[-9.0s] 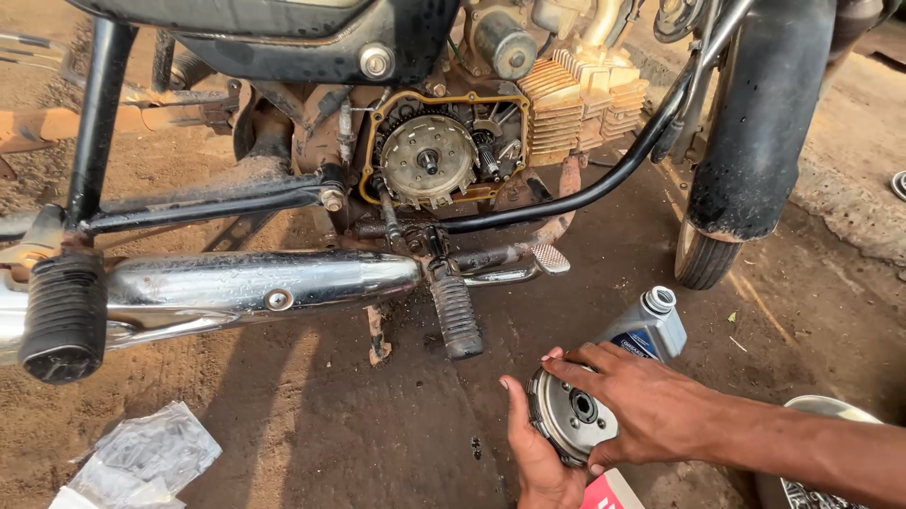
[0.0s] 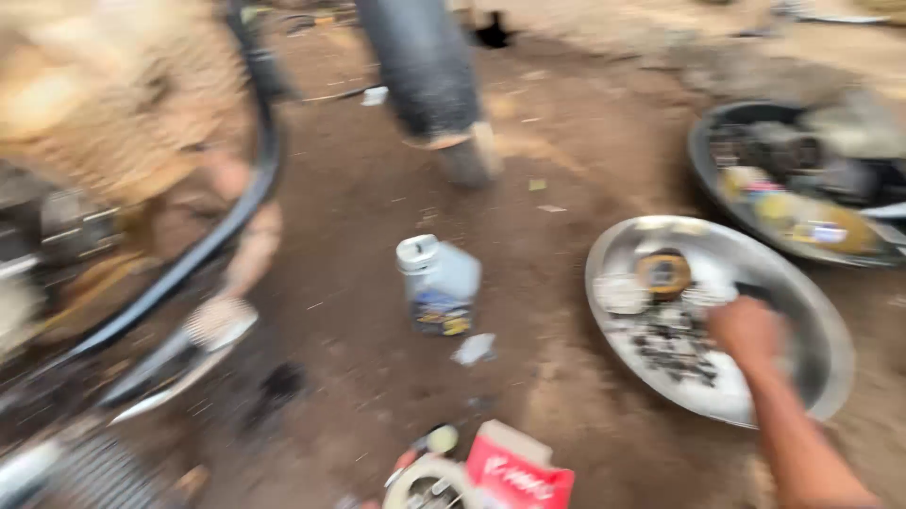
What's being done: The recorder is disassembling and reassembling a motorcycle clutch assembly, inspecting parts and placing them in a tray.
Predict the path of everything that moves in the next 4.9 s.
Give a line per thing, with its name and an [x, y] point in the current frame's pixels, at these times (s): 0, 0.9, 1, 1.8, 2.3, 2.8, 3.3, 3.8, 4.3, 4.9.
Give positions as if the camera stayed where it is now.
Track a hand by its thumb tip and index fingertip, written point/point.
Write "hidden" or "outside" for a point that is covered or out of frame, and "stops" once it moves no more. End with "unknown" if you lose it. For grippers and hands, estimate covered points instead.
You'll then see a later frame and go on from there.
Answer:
clutch hub with stacked friction plates: [429, 491] [413, 487] [412, 488] [418, 488] [416, 499] [388, 491] [392, 496] [397, 498] [395, 504] [411, 506]
long steel bolt: hidden [436, 445] [434, 444] [431, 456] [433, 459] [404, 450] [404, 456] [412, 460] [414, 462] [441, 459]
long steel bolt: hidden hidden hidden hidden hidden [448, 476] [404, 500] outside outside outside
left hand: [406, 500]/[426, 461] [376, 470]/[388, 417] [375, 468]/[387, 417] [382, 470]/[396, 419] [377, 477]/[393, 428] [327, 483]/[358, 436] [336, 480]/[363, 435] [348, 476]/[372, 434] [348, 480]/[374, 435] outside/[383, 432]
right hand: [715, 308]/[729, 313] [449, 450]/[438, 425] [449, 451]/[443, 426] [440, 453]/[472, 444] [441, 454]/[469, 450] [453, 464]/[444, 447] [425, 495]/[412, 486] [402, 502]/[433, 486] outside/[443, 495] [450, 453]/[471, 482]

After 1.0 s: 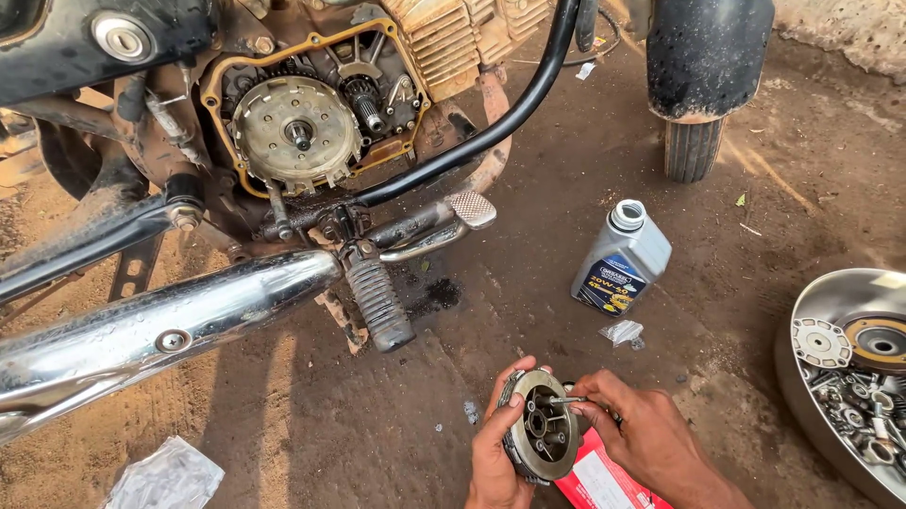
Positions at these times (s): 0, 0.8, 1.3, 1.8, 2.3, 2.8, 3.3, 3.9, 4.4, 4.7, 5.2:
clutch hub with stacked friction plates: [539, 426] [543, 429] [538, 438] [516, 420] [518, 426] [521, 429] [519, 433] [534, 441] [442, 236] [351, 214] [338, 176]
long steel bolt: [568, 399] [560, 408] [557, 413] [539, 393] [538, 398] [543, 404] [545, 406] [561, 418] [456, 202] [372, 189] [367, 172]
long steel bolt: hidden hidden hidden [564, 434] [525, 435] [522, 442] [534, 447] [542, 471] [478, 281] [355, 252] [323, 203]
left hand: [515, 395]/[529, 361] [519, 400]/[535, 366] [511, 404]/[529, 373] [469, 391]/[499, 366] [476, 391]/[503, 367] [487, 393]/[509, 370] [487, 395]/[512, 371] [512, 419]/[533, 368] [466, 316]/[527, 326] [362, 257]/[400, 262] [327, 211]/[341, 244]
right hand: [582, 410]/[580, 387] [574, 408]/[600, 415] [570, 411]/[590, 420] [573, 425]/[567, 409] [545, 439]/[536, 426] [529, 433]/[555, 434] [536, 456]/[560, 446] [574, 414]/[582, 450] [462, 199]/[489, 255] [381, 193]/[396, 243] [379, 177]/[385, 213]

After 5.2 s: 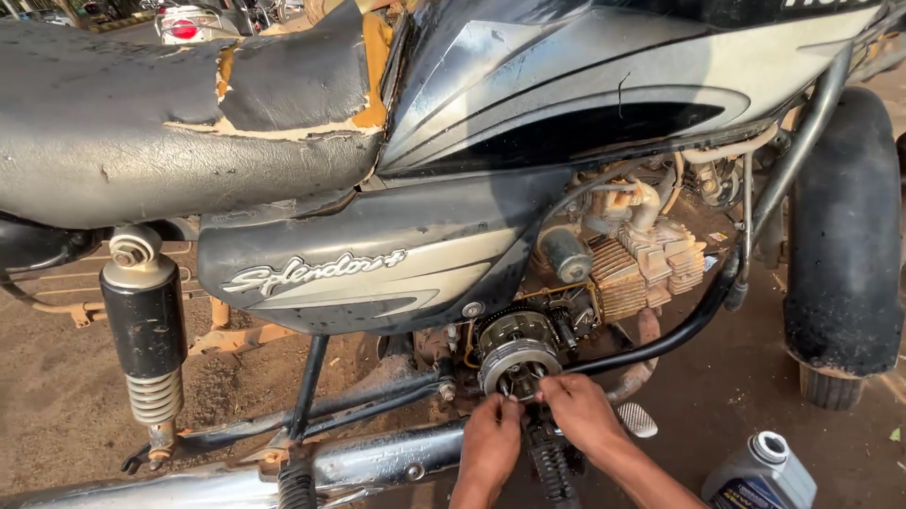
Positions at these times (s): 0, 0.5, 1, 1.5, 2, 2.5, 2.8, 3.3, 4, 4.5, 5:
left hand: [513, 398]/[515, 419] [512, 389]/[515, 415] [509, 386]/[507, 406] [508, 387]/[511, 406] [511, 390]/[509, 408] [511, 389]/[509, 410] [510, 389]/[508, 409] [510, 386]/[508, 408] [512, 389]/[512, 404] [514, 391]/[513, 409] [504, 376]/[512, 403]
right hand: [548, 381]/[545, 402] [544, 372]/[538, 394] [543, 372]/[537, 392] [540, 372]/[537, 395] [539, 373]/[536, 393] [537, 372]/[534, 393] [538, 373]/[534, 395] [539, 372]/[536, 390] [539, 368]/[540, 386] [544, 377]/[533, 393] [537, 376]/[529, 394]

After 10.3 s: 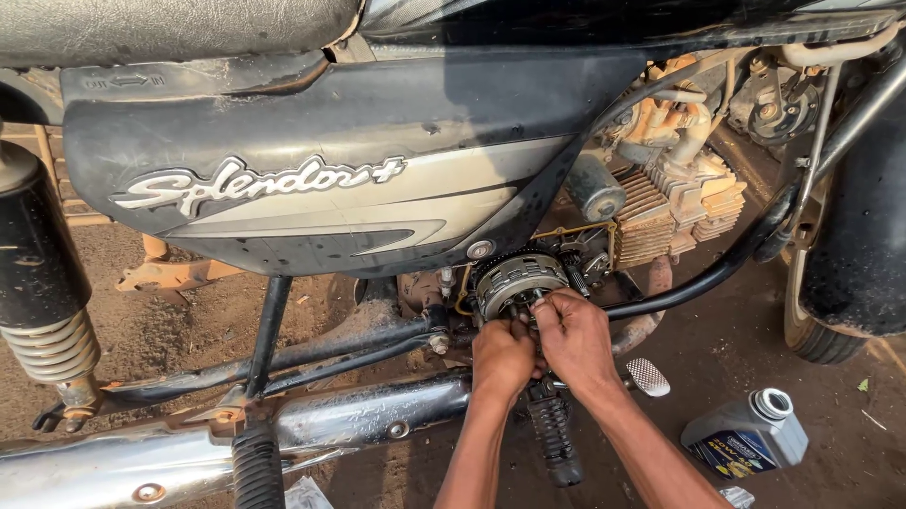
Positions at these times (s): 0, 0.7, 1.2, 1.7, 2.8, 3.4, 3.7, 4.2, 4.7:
left hand: [524, 317]/[533, 343] [515, 319]/[515, 339] [519, 318]/[523, 343] stops
right hand: [541, 304]/[544, 321] [551, 308]/[534, 321] [553, 306]/[534, 315] [552, 305]/[541, 319] [542, 307]/[545, 316] [539, 312]/[541, 272] [538, 311]/[544, 272] [539, 308]/[548, 273] [544, 270]/[558, 267]

